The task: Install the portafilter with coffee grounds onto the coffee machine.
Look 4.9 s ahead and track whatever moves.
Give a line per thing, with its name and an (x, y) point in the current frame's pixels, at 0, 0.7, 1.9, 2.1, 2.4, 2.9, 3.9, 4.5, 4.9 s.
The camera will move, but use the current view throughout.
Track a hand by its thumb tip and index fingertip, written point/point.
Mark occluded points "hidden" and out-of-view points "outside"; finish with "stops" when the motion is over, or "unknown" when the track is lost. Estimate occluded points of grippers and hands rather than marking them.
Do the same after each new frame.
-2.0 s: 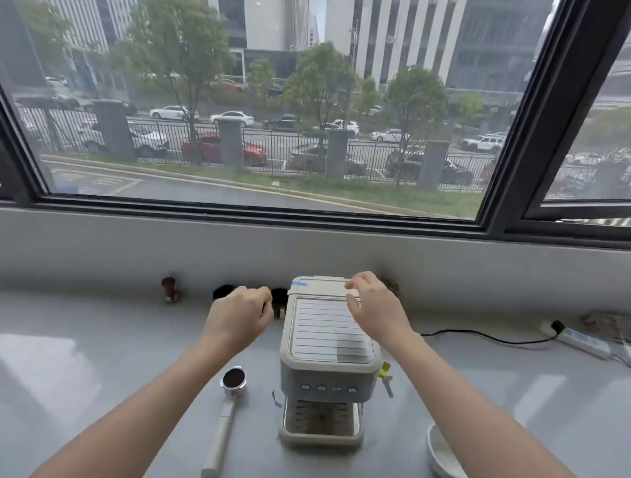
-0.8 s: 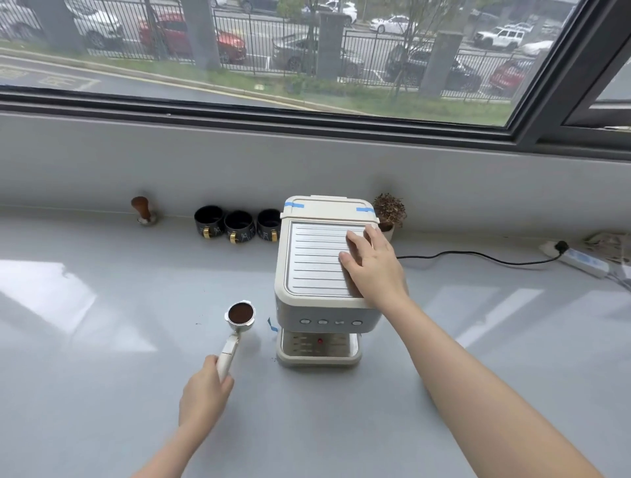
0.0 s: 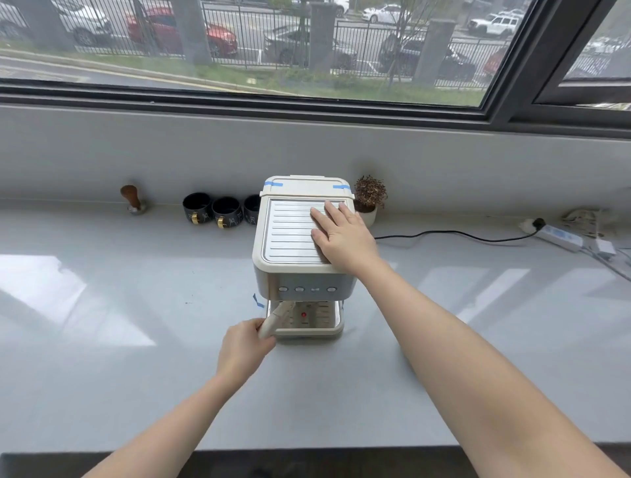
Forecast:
portafilter with cream handle: (278, 315) (275, 311) (279, 310) (285, 310) (289, 312) (266, 308) (267, 307) (264, 307) (260, 306)
left hand: (265, 340)/(266, 346) (270, 327)/(270, 330) (275, 327)/(281, 325) (284, 328)/(288, 329) (288, 330)/(291, 330) (267, 319)/(269, 308) (268, 320)/(269, 323) (266, 318)/(268, 319) (263, 319)/(265, 319)
right hand: (317, 228)/(314, 207) (317, 227)/(315, 207) (317, 225)/(315, 207) (316, 225)/(314, 207) (316, 224)/(313, 207) (316, 224)/(314, 206) (328, 224)/(328, 211) stops

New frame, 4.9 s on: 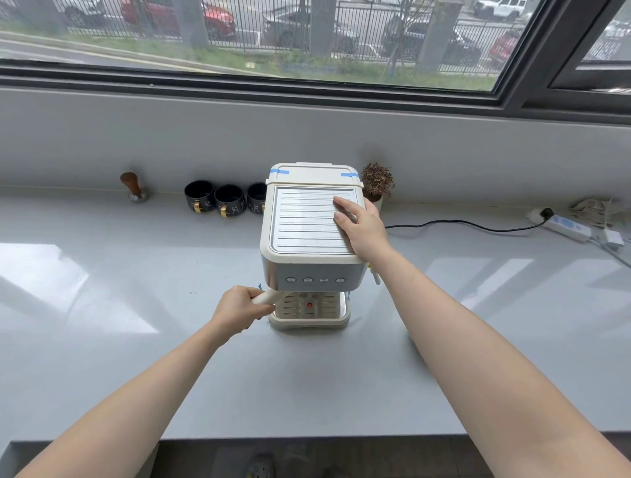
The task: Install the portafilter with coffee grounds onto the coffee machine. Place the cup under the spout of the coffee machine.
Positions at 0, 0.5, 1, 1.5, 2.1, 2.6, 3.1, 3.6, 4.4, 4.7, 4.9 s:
portafilter with cream handle: (267, 297) (270, 299) (297, 305) (305, 308) (312, 308) (313, 312) stops
white cup: hidden hidden hidden hidden hidden hidden (429, 324) (412, 320) (309, 300) stops
left hand: (270, 310)/(271, 309) (273, 312)/(279, 307) (297, 325)/(296, 328) (316, 328)/(310, 333) (320, 323)/(320, 338) (303, 312)/(308, 321) (274, 236)/(273, 211) (271, 237)/(274, 213) (270, 237)/(273, 212) (268, 237)/(272, 213) (270, 237)/(277, 216)
right hand: (335, 214)/(334, 201) (333, 215)/(332, 202) (337, 213)/(336, 200) (338, 213)/(338, 199) (341, 213)/(340, 198) (345, 215)/(343, 202) (450, 334)/(460, 334) (427, 336)/(422, 350) (330, 301)/(333, 319) (326, 294)/(329, 310) (338, 298)/(340, 311)

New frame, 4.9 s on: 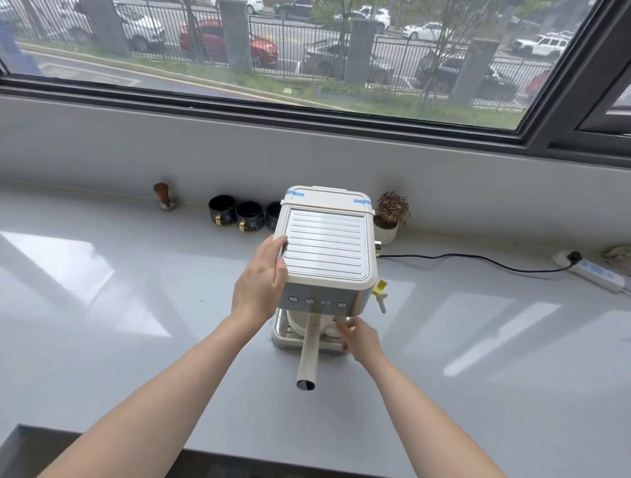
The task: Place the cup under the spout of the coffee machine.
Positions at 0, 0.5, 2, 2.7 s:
left hand: (276, 255)/(286, 236) (298, 295)/(285, 253) (288, 306)/(280, 257) (288, 305)/(281, 257)
right hand: (340, 322)/(341, 335) (341, 289)/(354, 264) (324, 302)/(353, 271) (373, 288)/(376, 265)

